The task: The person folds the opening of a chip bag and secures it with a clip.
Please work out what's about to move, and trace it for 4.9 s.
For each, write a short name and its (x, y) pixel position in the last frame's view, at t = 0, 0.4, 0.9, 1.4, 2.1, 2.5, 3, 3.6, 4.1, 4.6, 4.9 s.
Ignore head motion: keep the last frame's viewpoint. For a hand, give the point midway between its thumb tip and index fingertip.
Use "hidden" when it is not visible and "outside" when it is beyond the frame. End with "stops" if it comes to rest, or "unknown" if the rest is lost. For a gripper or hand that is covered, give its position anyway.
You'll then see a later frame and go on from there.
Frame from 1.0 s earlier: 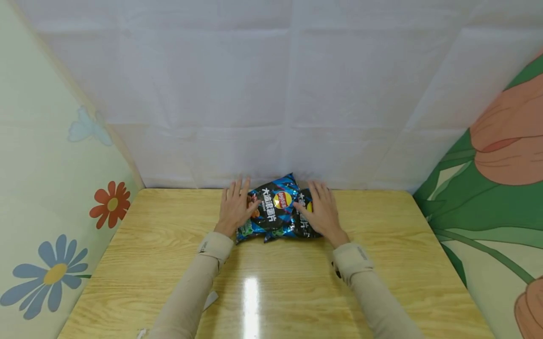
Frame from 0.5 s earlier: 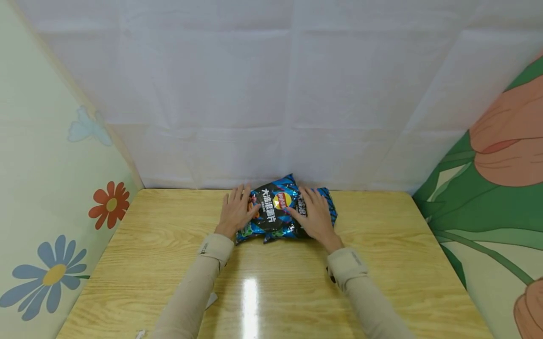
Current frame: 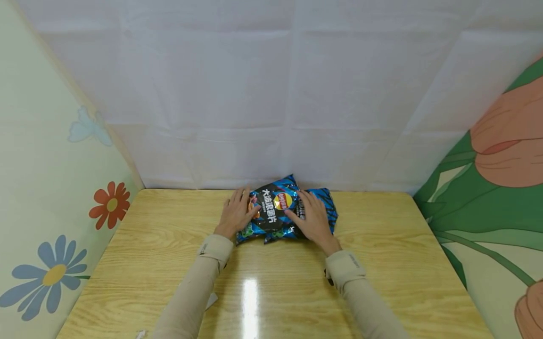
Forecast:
blue and black chip bag: (267, 208) (267, 208) (267, 209) (267, 210) (263, 216) (262, 219) (261, 223) (264, 228) (267, 236) (269, 241) (270, 243)
left hand: (262, 197) (262, 198) (261, 199) (260, 199) (254, 204) (253, 208) (252, 213) (253, 218) (255, 224) (257, 229) (257, 232)
right hand: (300, 201) (301, 202) (301, 202) (299, 202) (297, 207) (296, 210) (296, 212) (298, 216) (300, 220) (304, 223) (305, 224)

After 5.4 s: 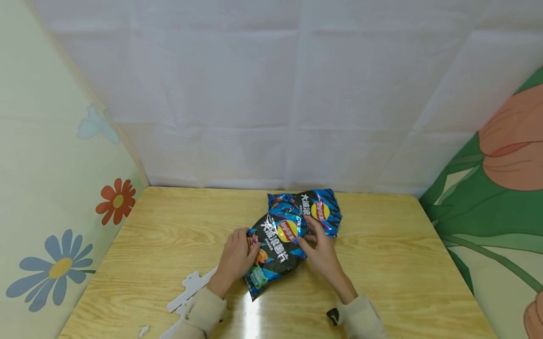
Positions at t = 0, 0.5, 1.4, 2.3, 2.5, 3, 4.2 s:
blue and black chip bag: (275, 248) (275, 252) (278, 263) (279, 265) (279, 267) (278, 271) (276, 277)
left hand: (262, 238) (262, 243) (261, 250) (270, 246) (271, 246) (269, 250) (272, 241)
right hand: (309, 228) (310, 234) (310, 241) (312, 244) (312, 244) (308, 246) (306, 251)

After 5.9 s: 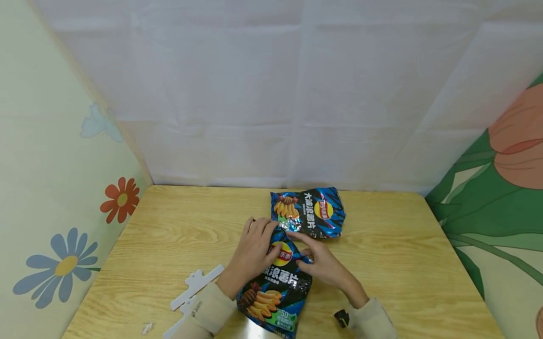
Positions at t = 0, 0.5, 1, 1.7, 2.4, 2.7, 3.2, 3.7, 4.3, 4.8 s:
blue and black chip bag: (276, 280) (278, 283) (280, 287) (281, 288) (281, 291) stops
left hand: (288, 234) (286, 235) (285, 238) (288, 240) (286, 243) (284, 245) (284, 247) (284, 249) (288, 242) (288, 249)
right hand: (299, 249) (303, 248) (307, 249) (310, 258) (313, 267) (316, 270) (315, 272) (313, 269) (309, 273) (310, 268)

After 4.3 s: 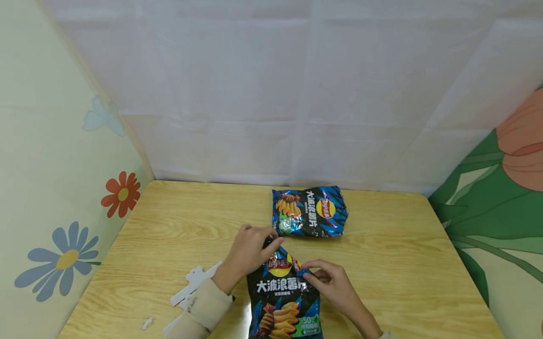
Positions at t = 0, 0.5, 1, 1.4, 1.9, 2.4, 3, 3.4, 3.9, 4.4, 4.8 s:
left hand: (289, 241) (289, 248) (292, 250) (292, 251) (290, 251) (291, 251) (287, 249) (276, 245) (261, 249) (246, 255) (236, 263)
right hand: (310, 272) (311, 267) (302, 262) stops

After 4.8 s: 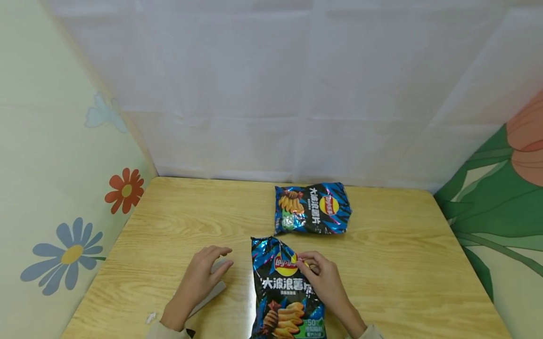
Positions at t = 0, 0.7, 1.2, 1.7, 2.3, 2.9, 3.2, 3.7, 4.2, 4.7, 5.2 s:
white plastic bag clip: (203, 300) (203, 300) (203, 300) (203, 300) (203, 300) (202, 300) (202, 299) (204, 294) (210, 282) (216, 273) (223, 264)
left hand: (239, 259) (226, 279) (217, 287) (209, 293) (208, 296) (211, 295) (213, 295) (216, 290) (221, 280) (225, 271) (228, 261)

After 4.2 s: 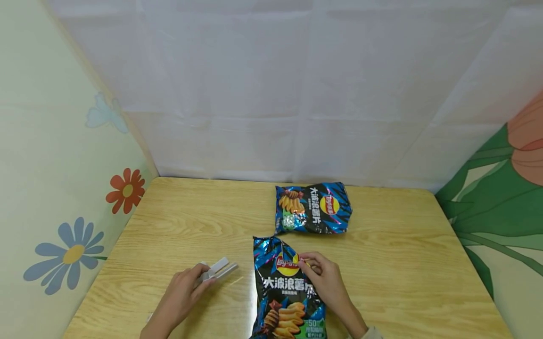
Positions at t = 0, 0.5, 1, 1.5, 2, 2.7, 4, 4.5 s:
white plastic bag clip: (210, 281) (216, 272) (222, 263) (233, 252) (243, 245) (249, 241) (263, 245) (268, 245)
left hand: (222, 279) (225, 271) (229, 261) (239, 254) (252, 245) (261, 242) (279, 248) (282, 240)
right hand: (307, 260) (306, 261) (306, 260) (306, 261) (303, 262) (300, 264) stops

